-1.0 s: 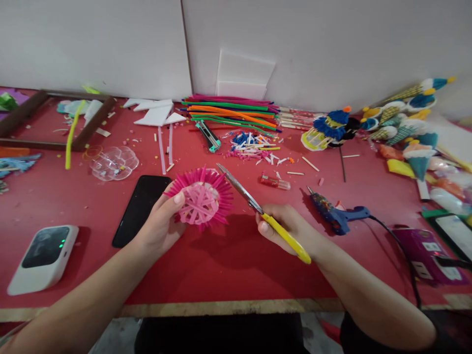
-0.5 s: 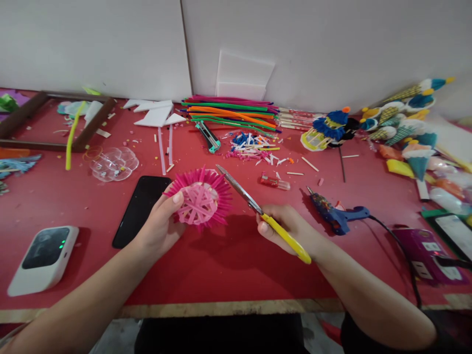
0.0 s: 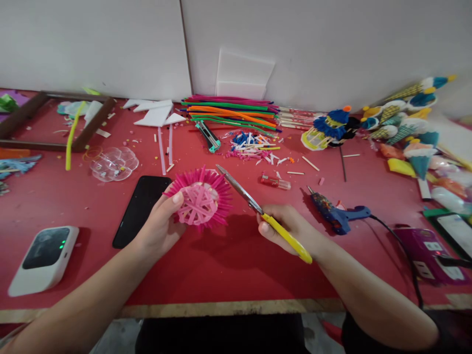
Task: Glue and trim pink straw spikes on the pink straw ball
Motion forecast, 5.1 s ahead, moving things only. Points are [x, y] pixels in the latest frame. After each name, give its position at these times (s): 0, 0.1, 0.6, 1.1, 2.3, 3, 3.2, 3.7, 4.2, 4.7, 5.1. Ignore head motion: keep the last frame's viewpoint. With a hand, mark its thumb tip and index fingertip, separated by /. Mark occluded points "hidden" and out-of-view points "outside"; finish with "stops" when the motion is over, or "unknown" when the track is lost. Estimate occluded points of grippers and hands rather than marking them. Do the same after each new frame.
pink spiked straw ball: [199, 199] [199, 199] [200, 199] [200, 199] [200, 205] [202, 209] [202, 209] [203, 210] [203, 210] [201, 198] [196, 196]
scissors with yellow and red handles: [260, 209] [259, 209] [260, 210] [260, 211] [260, 213] [259, 216] [259, 216] [261, 217] [266, 213] [257, 203] [246, 203]
left hand: [185, 193]/[193, 189] [186, 193]/[194, 189] [185, 192]/[193, 183] [188, 192]/[195, 183] [192, 201]/[195, 180] [195, 204]/[199, 182] [194, 203]/[198, 192] [197, 205]/[198, 195] [199, 204]/[199, 185] [183, 192]/[190, 185] [173, 184]/[181, 183]
right hand: [251, 226]/[269, 233] [252, 227]/[269, 233] [251, 228]/[270, 233] [247, 229]/[271, 233] [253, 235]/[270, 233] [252, 239]/[273, 235] [253, 241]/[272, 235] [254, 240]/[274, 235] [253, 231]/[279, 233] [252, 212]/[269, 211] [272, 189]/[266, 180]

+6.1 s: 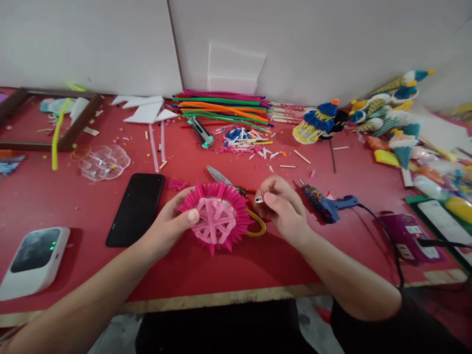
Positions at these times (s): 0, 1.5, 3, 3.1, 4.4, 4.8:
pink spiked straw ball: [215, 216] [201, 193] [226, 226] [226, 226] [214, 195] [213, 194]
scissors with yellow and red handles: [243, 195] [243, 195] [243, 195] [243, 195] [256, 206] [260, 204]
red lighter: [262, 199] [274, 176] stops
left hand: [200, 211]/[204, 194] [193, 197]/[192, 188] [222, 240]/[229, 198] [221, 240]/[228, 199] [212, 206]/[201, 196] [199, 198]/[192, 180]
right hand: [258, 194]/[262, 201] [269, 179]/[267, 177] [254, 211]/[251, 214] [256, 203]/[254, 208] [253, 216]/[271, 222] [257, 204]/[262, 203]

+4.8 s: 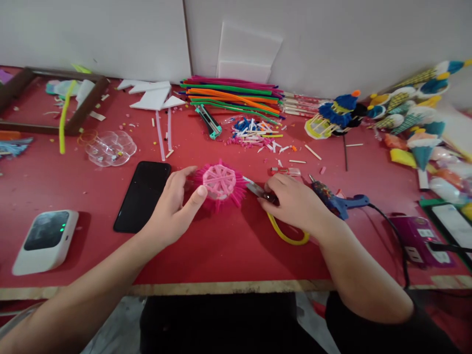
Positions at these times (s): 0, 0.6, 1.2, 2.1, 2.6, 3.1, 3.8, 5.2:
pink spiked straw ball: [219, 185] [219, 185] [220, 187] [224, 190] [229, 190] [225, 195] [221, 189] [220, 188]
scissors with yellow and red handles: [267, 198] [274, 196] [268, 188] stops
left hand: [206, 188]/[198, 170] [222, 215]/[205, 166] [208, 206]/[206, 168] [223, 212]/[206, 167] [224, 214]/[212, 167] unknown
right hand: [263, 197]/[268, 197] [263, 189]/[274, 197] [240, 214]/[241, 206] [253, 206]/[256, 216] [250, 203]/[251, 213] [240, 215]/[251, 219] [248, 208]/[247, 209] [249, 206]/[247, 210]

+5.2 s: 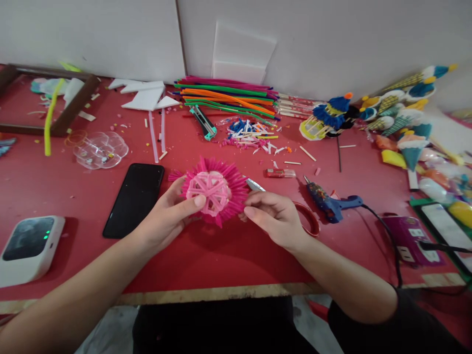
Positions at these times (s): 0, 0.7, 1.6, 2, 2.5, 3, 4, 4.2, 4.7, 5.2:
pink spiked straw ball: [214, 192] [205, 186] [221, 189] [224, 190] [225, 193] [227, 194] [227, 195] [223, 196] [222, 200] [222, 200]
bunch of pink straw trimmings: [175, 176] [175, 176] [175, 176] [175, 176] [175, 176] [175, 176] [175, 176] [175, 176] [175, 176] [190, 171]
left hand: [212, 198]/[202, 181] [202, 204]/[186, 166] [217, 214]/[200, 163] [222, 215]/[204, 167] [226, 218]/[210, 169] [229, 218]/[212, 172] [230, 216]/[210, 176] [225, 202]/[212, 178] [190, 176]/[185, 160] [183, 175]/[196, 172]
right hand: [244, 210]/[242, 214] [238, 204]/[234, 209] [275, 187]/[277, 200] [250, 208]/[252, 201] [245, 212]/[243, 212] [246, 209]/[245, 211] [249, 212]/[247, 211] [246, 208]/[246, 195] [242, 208]/[239, 190] [252, 192]/[247, 194]

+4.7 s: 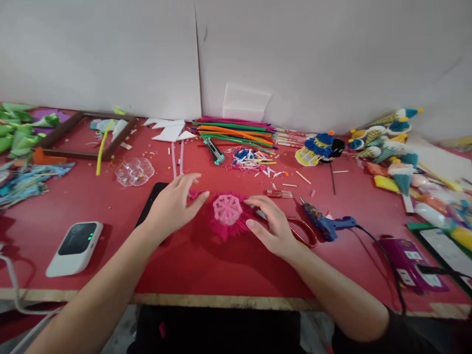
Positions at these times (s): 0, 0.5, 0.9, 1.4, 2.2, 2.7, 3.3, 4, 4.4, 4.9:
pink spiked straw ball: [228, 215] [228, 215] [228, 215] [228, 215] [234, 200] [233, 203] [226, 202] [232, 202] stops
bunch of pink straw trimmings: [193, 194] [204, 188] [238, 176] [244, 171] stops
left hand: [205, 192]/[201, 179] [197, 191]/[208, 189] [232, 179]/[239, 181] [223, 168]/[219, 167] [218, 208]/[217, 182] [223, 217]/[219, 189] [218, 198]/[219, 199] [234, 221]/[218, 186] [233, 226]/[207, 202] [228, 216]/[208, 203]
right hand: [245, 219]/[243, 205] [254, 206]/[250, 209] [256, 201]/[254, 207] [261, 201]/[255, 203] [256, 207]/[256, 214] [256, 209]/[256, 214] [262, 206]/[258, 213] [255, 217]/[255, 214] [254, 216]/[253, 220] [248, 211]/[247, 218]

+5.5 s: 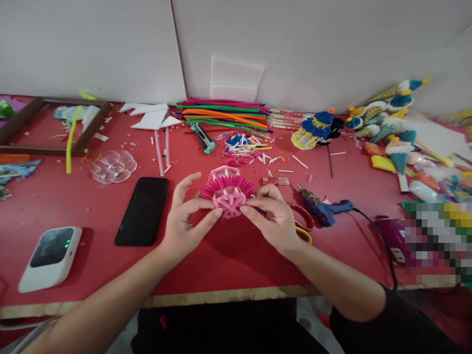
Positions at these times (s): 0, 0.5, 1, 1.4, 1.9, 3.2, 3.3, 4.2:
pink spiked straw ball: [228, 193] [230, 195] [231, 207] [232, 207] [229, 211] [228, 217] [230, 213] [221, 188]
left hand: [219, 211]/[218, 211] [222, 218]/[214, 214] [232, 247]/[201, 190] [230, 239]/[204, 191] [224, 213]/[208, 190] [224, 215]/[210, 190] [217, 209]/[209, 189] [210, 200]/[209, 192]
right hand: [241, 206]/[239, 208] [240, 215]/[236, 209] [242, 225]/[238, 223] [246, 233]/[240, 229] [249, 218]/[259, 183] [237, 219]/[246, 186] [239, 211]/[246, 186] [244, 216]/[242, 205]

